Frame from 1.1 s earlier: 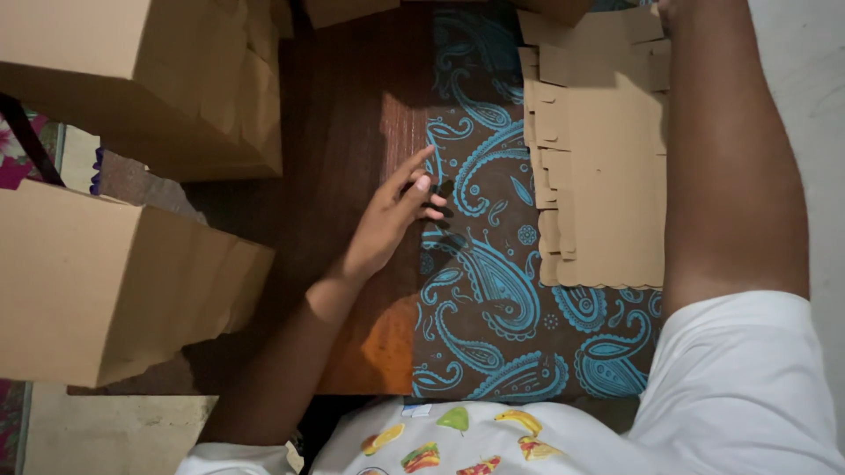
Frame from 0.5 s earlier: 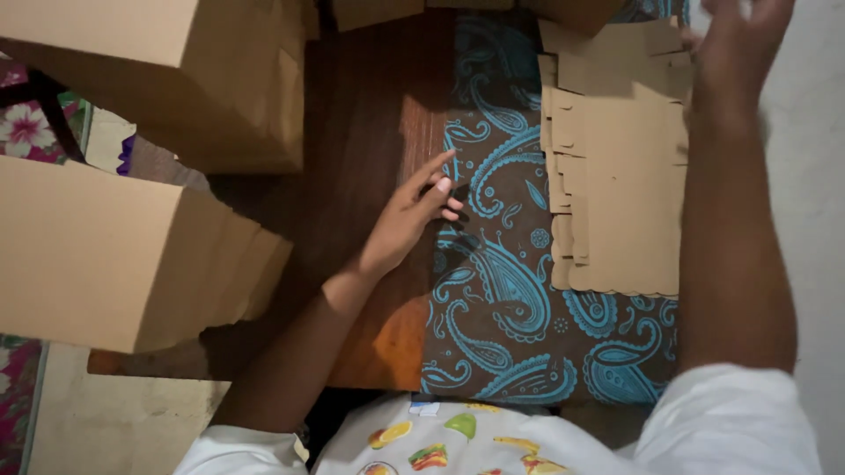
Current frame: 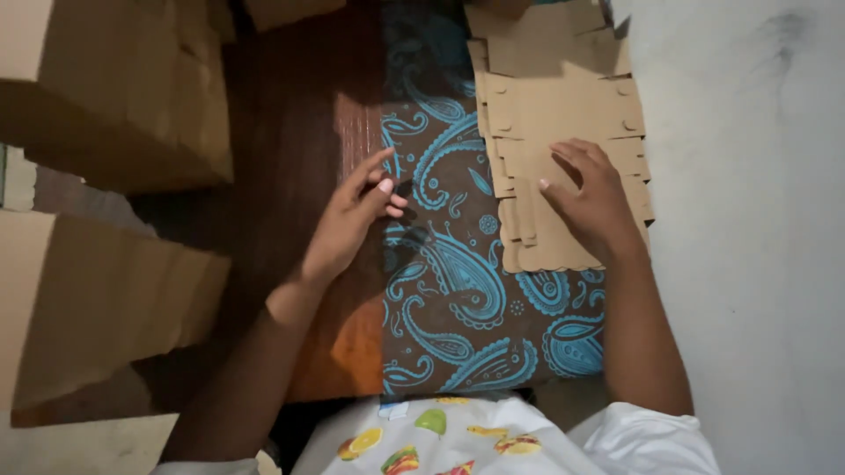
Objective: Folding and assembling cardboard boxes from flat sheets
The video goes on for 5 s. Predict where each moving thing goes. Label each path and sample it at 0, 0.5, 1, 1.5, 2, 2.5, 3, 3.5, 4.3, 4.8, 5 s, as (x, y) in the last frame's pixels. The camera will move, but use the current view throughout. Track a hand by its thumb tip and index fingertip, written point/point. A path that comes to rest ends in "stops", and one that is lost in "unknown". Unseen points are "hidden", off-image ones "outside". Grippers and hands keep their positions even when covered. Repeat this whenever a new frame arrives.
flat die-cut cardboard box sheet: (560, 135) (562, 136) (588, 109) (469, 121) (458, 127) (442, 226) (447, 221) (410, 229) (412, 233) stops
left hand: (387, 181)/(390, 147) (390, 186)/(392, 152) (391, 188)/(393, 154) (325, 158)/(365, 142) (216, 187)/(326, 128) (307, 162)/(370, 143) (363, 165)/(357, 125) (360, 130)/(361, 100) (373, 118)/(368, 93) (350, 125)/(333, 87) (352, 132)/(351, 102)
right hand: (540, 184)/(550, 145) (545, 199)/(555, 149) (613, 180)/(617, 177) (493, 226)/(479, 214) (559, 218)/(563, 212) (563, 169)/(552, 158) (490, 140)/(493, 133) (476, 135)/(483, 126) (455, 134)/(457, 86) (451, 132)/(475, 79) (452, 134)/(465, 94)

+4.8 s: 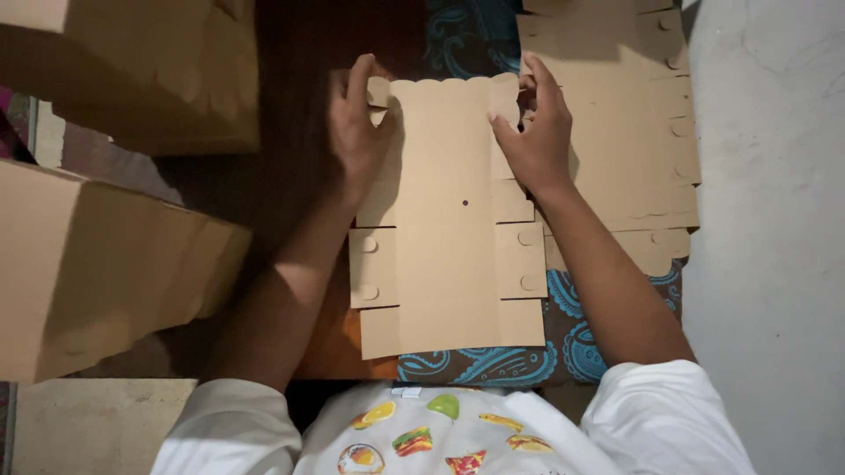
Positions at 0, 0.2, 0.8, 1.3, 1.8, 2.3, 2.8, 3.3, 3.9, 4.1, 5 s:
flat die-cut cardboard box sheet: (446, 219) (446, 220) (447, 222) (446, 222) (447, 221) (443, 197) (443, 199) (447, 200) (447, 199) (449, 201) (446, 195)
left hand: (386, 100)/(373, 57) (387, 107)/(390, 74) (409, 118)/(406, 113) (393, 119)/(404, 115) (387, 145)/(361, 82) (401, 115)/(411, 115) (417, 149)/(416, 127) (397, 137)/(409, 122) (405, 138)/(408, 126) (406, 145)/(407, 125) (367, 182)/(370, 157)
right hand: (493, 116)/(526, 59) (494, 118)/(515, 74) (489, 126)/(476, 99) (480, 131)/(473, 101) (507, 125)/(518, 82) (499, 114)/(502, 100) (485, 141)/(488, 114) (485, 142)/(480, 114) (487, 141)/(481, 113) (490, 153)/(485, 123) (526, 174)/(523, 138)

